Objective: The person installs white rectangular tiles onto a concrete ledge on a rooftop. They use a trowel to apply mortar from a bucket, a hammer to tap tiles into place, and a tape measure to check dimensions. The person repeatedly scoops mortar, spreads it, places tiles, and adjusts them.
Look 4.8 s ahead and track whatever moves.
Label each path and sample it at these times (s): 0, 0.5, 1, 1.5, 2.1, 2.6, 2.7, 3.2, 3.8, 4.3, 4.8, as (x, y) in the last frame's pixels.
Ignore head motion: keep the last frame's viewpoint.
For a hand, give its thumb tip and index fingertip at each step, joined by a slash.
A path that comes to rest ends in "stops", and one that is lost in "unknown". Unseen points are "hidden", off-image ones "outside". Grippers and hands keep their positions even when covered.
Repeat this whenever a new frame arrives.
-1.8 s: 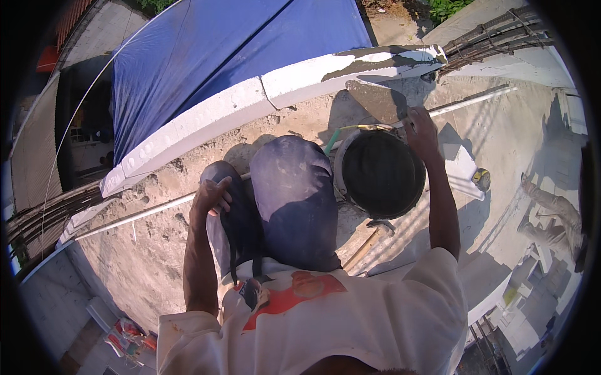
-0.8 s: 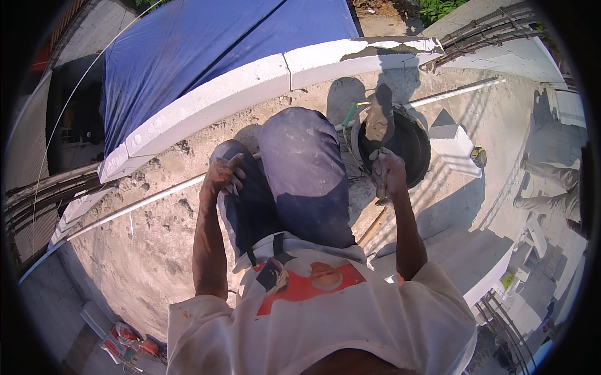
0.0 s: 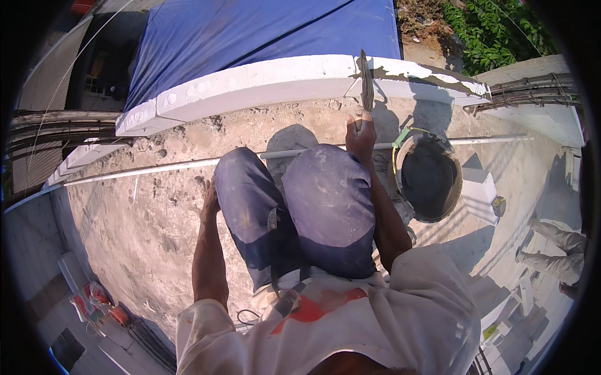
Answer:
pointed trowel with wooden handle: (364, 92) (319, 80) (264, 97) (418, 153) (429, 190) (315, 73) (303, 70) (459, 74) (442, 195) (426, 204) (426, 204)
yellow and black tape measure: (499, 204) (499, 204) (499, 204) (499, 204) (499, 204) (499, 204) (499, 204) (499, 204) (499, 204) (502, 204) (469, 227)
left hand: (226, 189)/(212, 179) (238, 197)/(225, 189) (239, 197)/(228, 188) (237, 194)/(227, 183) (234, 191)/(226, 179) (243, 184)/(234, 173) (242, 185)/(233, 174) (241, 185)/(233, 176) (236, 182)/(228, 175) (223, 183)/(219, 178) (226, 149)/(224, 155)
right hand: (349, 118)/(359, 112) (312, 114)/(320, 106) (280, 124)/(283, 113) (415, 180)/(419, 181) (431, 206)/(428, 217) (352, 101)/(344, 80) (346, 90)/(338, 69) (456, 89)/(457, 89) (443, 208)/(444, 216) (482, 213)/(496, 208) (461, 234)/(477, 221)

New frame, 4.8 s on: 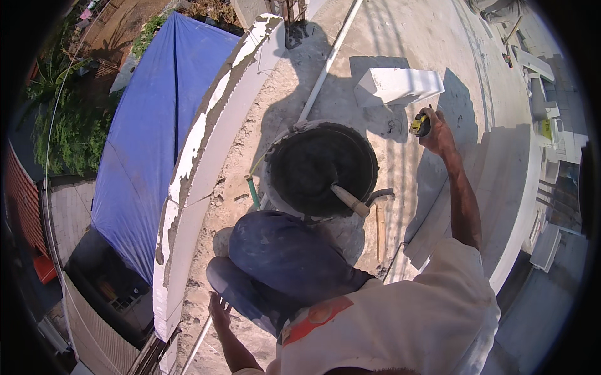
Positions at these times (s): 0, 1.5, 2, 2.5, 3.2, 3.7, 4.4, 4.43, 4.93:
yellow and black tape measure: (422, 125) hidden hidden hidden hidden (401, 175) stops
short cut white block: (398, 87) (206, 145) (210, 119) (218, 120) (208, 126) (197, 117) (229, 31) (230, 31) (234, 27)
left hand: (211, 292)/(218, 290) (177, 251)/(109, 240) (159, 198)/(168, 183) (154, 186)/(163, 170) (157, 212)/(154, 180) (186, 169)/(145, 146) (236, 19)/(198, 23) (238, 18)/(200, 22) (243, 12)/(206, 14)
right hand: (422, 138)/(423, 109) (218, 192)/(184, 116) (177, 120)/(186, 110) (200, 102)/(203, 109) (216, 118)/(208, 100) (267, 180)/(261, 149) (354, 241)/(347, 231) (355, 241)/(350, 232) (369, 240)/(378, 230)

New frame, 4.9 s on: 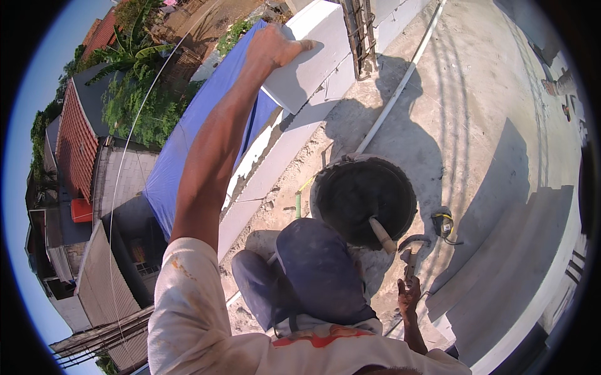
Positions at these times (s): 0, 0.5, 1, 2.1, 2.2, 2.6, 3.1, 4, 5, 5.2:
claw hammer with wooden handle: (410, 266) (423, 264) (426, 136) (359, 18) (357, 19) (358, 19) (354, 19) (353, 37) (354, 46) (417, 117)
left hand: (312, 46)/(280, 41) (304, 54)/(268, 35) (297, 76)/(263, 62) (303, 75)/(263, 60) (301, 86)/(260, 70) (310, 110)/(279, 95) (314, 109)/(280, 95) (294, 82)/(265, 70) (296, 85)/(261, 70) (301, 85)/(264, 68)
right hand: (395, 281)/(408, 274) (418, 276)/(424, 276) (423, 166)/(421, 158) (354, 23)/outside (351, 22)/outside (355, 25)/(347, 4) (349, 24)/(344, 3) (346, 51)/(342, 27) (347, 61)/(342, 28) (389, 140)/(405, 124)

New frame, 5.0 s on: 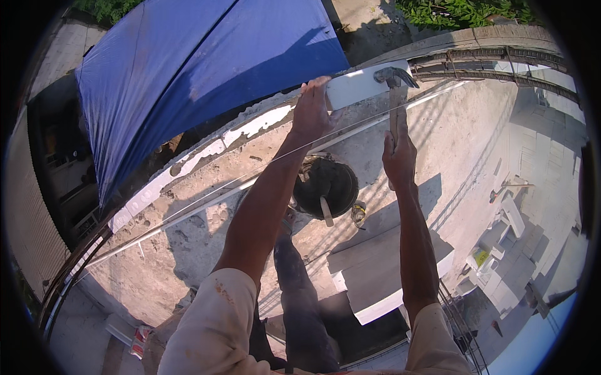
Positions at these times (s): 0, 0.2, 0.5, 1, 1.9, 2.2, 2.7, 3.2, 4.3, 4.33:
pointed trowel with wooden handle: (325, 205) (325, 205) (325, 205) (328, 199) (315, 190) (307, 136) (334, 119) (324, 219) (343, 232) (343, 232)
short cut white block: (364, 85) (369, 86) (331, 100) (361, 86) stops
claw hammer with wooden handle: (397, 114) (394, 175) (333, 261) (343, 246) stops
long white rectangular block: (385, 279) (385, 279) (385, 279) (385, 279) (385, 279) (385, 279) (385, 279) (385, 279) (414, 286) (415, 288)
left hand: (344, 108)/(331, 79) (346, 108)/(332, 78) (310, 118)/(289, 89) (235, 304)/(218, 286) (231, 298)/(222, 289) (231, 297)/(222, 288) (230, 298)/(221, 289) (220, 290)/(214, 280) (372, 293)/(365, 274) (371, 294)/(365, 274)
right hand: (390, 136)/(406, 114) (377, 189)/(387, 180) (326, 259)/(327, 259) (320, 203)/(324, 200) (314, 210)/(324, 206) (314, 156)/(325, 151) (349, 146)/(353, 150) (314, 238)/(328, 227) (363, 306)/(355, 306) (360, 307)/(353, 306)

